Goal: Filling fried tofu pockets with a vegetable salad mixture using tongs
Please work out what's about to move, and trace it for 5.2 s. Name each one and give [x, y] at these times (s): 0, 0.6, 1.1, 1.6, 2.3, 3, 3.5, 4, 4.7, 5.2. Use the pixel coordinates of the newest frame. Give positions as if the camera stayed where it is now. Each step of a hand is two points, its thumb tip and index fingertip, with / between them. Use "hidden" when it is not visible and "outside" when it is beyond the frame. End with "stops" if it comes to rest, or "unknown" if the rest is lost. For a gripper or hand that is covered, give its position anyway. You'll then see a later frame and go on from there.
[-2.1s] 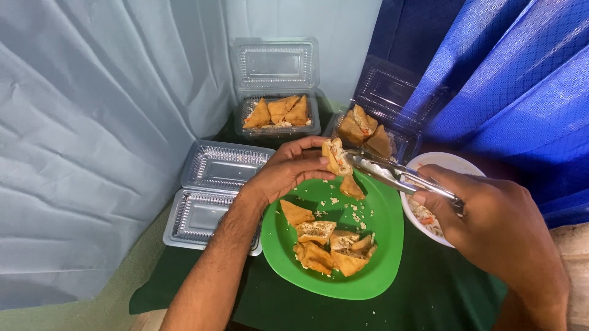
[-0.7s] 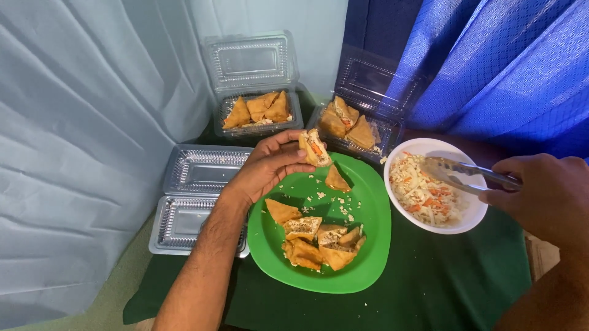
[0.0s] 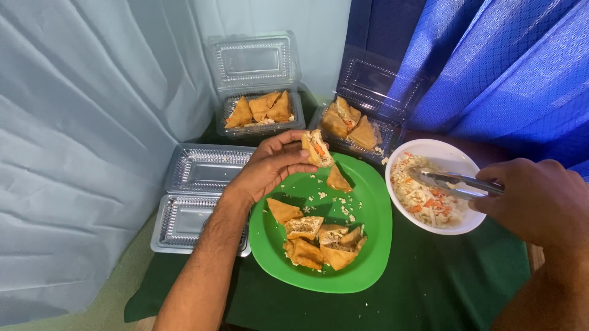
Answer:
metal tongs: [456, 183] [435, 165] [380, 170] [379, 171] [379, 174] [380, 167] [372, 169] [381, 171] [376, 169] [389, 169]
right hand: [475, 201]/[475, 184] [452, 185]/[454, 157] [400, 195]/[397, 163] [399, 197]/[398, 162] [399, 200]/[396, 159] [400, 194]/[399, 157] [393, 192]/[395, 160] [400, 196]/[400, 159] [397, 195]/[398, 160] [409, 197]/[405, 157]

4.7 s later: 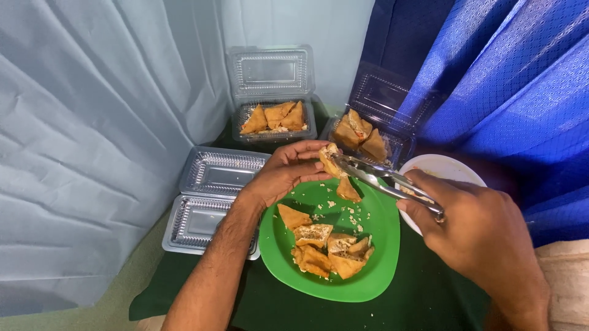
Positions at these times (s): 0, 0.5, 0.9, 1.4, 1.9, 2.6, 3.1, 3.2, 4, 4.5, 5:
metal tongs: [388, 182] [402, 182] [459, 191] [448, 199] [467, 190] [427, 181] [390, 176] [392, 176] [431, 183] [460, 190] [463, 189]
right hand: [408, 208]/[410, 174] [420, 211]/[418, 172] [475, 209]/[479, 184] [466, 217]/[470, 200] [482, 204]/[484, 200] [450, 201]/[445, 185] [407, 198]/[407, 173] [410, 201]/[409, 172] [446, 202]/[445, 185] [474, 205]/[483, 191] [485, 197]/[484, 189]

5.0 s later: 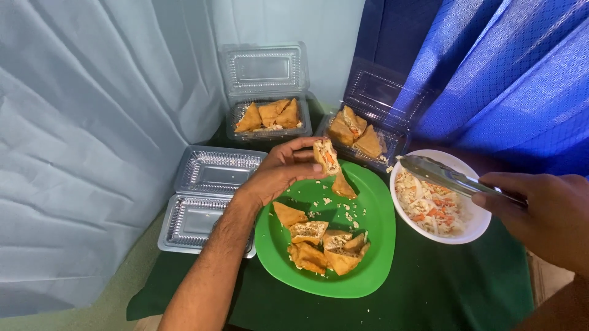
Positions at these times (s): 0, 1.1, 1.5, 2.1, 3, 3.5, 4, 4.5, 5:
metal tongs: [458, 183] [390, 177] [382, 183] [383, 178] [379, 179] [382, 178] [372, 178] stops
left hand: [322, 173]/[329, 141] [321, 154]/[329, 145] [321, 155]/[329, 146] [320, 154]/[327, 146] [320, 155]/[327, 145] [319, 154]/[326, 144] [321, 156]/[330, 145] [318, 151]/[328, 145] [319, 151]/[328, 144]
right hand: [480, 191]/[479, 183] [410, 201]/[408, 172] [401, 205]/[401, 177] [403, 203]/[402, 168] [397, 203]/[401, 172] [401, 202]/[405, 172] [388, 201]/[394, 174] [392, 204]/[396, 174] [388, 201]/[396, 174]

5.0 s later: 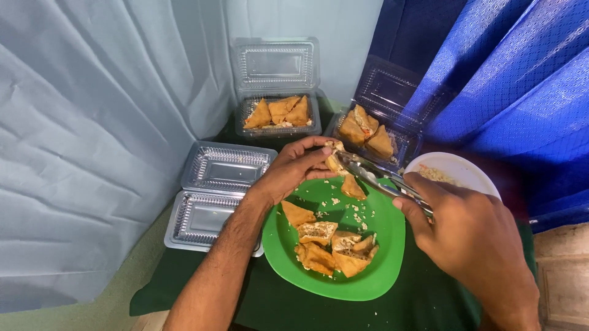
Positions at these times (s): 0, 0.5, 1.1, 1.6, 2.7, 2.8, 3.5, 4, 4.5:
metal tongs: [387, 181] [390, 182] [418, 175] [377, 208] [362, 213] [362, 213] [370, 216] stops
stuffed fried tofu pocket: [336, 157] [337, 157] [332, 150] [321, 138] [331, 147] [332, 148] [351, 166] [352, 162] [353, 161]
left hand: [330, 151]/[339, 144] [330, 151]/[340, 144] [322, 151]/[331, 138] [314, 147]/[317, 127] [328, 163]/[326, 133] [330, 165]/[326, 134] [349, 184]/[345, 154] [345, 174]/[345, 146] [348, 175]/[345, 146]
right hand: [401, 205]/[410, 177] [407, 206]/[411, 178] [440, 207]/[445, 168] [391, 232]/[388, 199] [375, 237]/[376, 212] [375, 239]/[375, 214] [355, 186]/[360, 149] [352, 187]/[358, 154] [353, 181]/[357, 153]

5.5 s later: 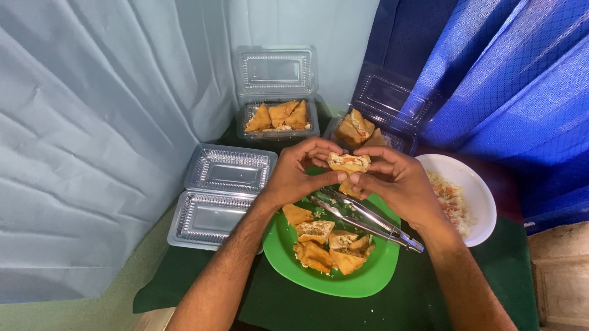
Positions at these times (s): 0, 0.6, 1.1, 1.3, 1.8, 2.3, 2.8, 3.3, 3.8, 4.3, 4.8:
stuffed fried tofu pocket: [349, 164] [297, 129] [241, 97] [238, 97] [242, 105] [244, 106] [248, 106] stops
left hand: [345, 176]/[340, 151] [291, 150]/[288, 120] [246, 121]/[236, 88] [249, 125]/[235, 90] [245, 118]/[240, 99] [244, 118]/[240, 103] [244, 119]/[242, 110] [252, 121]/[245, 110] [251, 125]/[247, 110] [250, 124]/[249, 112] [253, 126]/[247, 105]
right hand: [352, 180]/[353, 154] [304, 144]/[301, 119] [248, 105]/[240, 88] [247, 104]/[235, 85] [249, 110]/[237, 94] [249, 107]/[235, 94] [255, 104]/[247, 97] [255, 102]/[252, 96] [252, 99]/[253, 97] [257, 103]/[256, 100] [259, 92]/[249, 90]

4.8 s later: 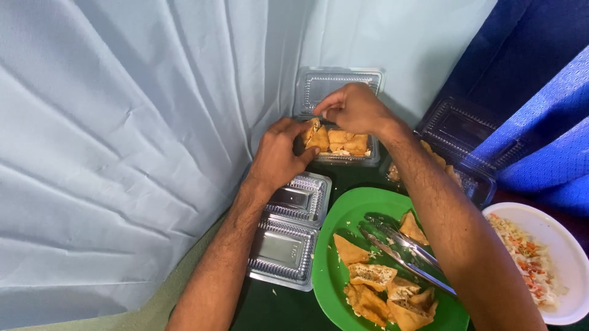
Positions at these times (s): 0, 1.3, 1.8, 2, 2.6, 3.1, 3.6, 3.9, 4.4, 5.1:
left hand: [316, 150]/[311, 127] [319, 150]/[312, 130] [324, 138]/[303, 149] [326, 140]/[309, 156] [360, 168]/[360, 168] [393, 198]/[380, 196] [385, 207]/[354, 217] [381, 204]/[379, 199] [375, 230]/[348, 227] [378, 226]/[366, 222]
right hand: [326, 115]/[314, 112] [330, 113]/[322, 114] [365, 109]/[369, 111] [398, 120]/[392, 116] [437, 187]/[433, 179] [455, 265]/[437, 242] [452, 273]/[442, 256] [437, 276]/[431, 255] [421, 276]/[427, 253] [420, 279]/[429, 254]

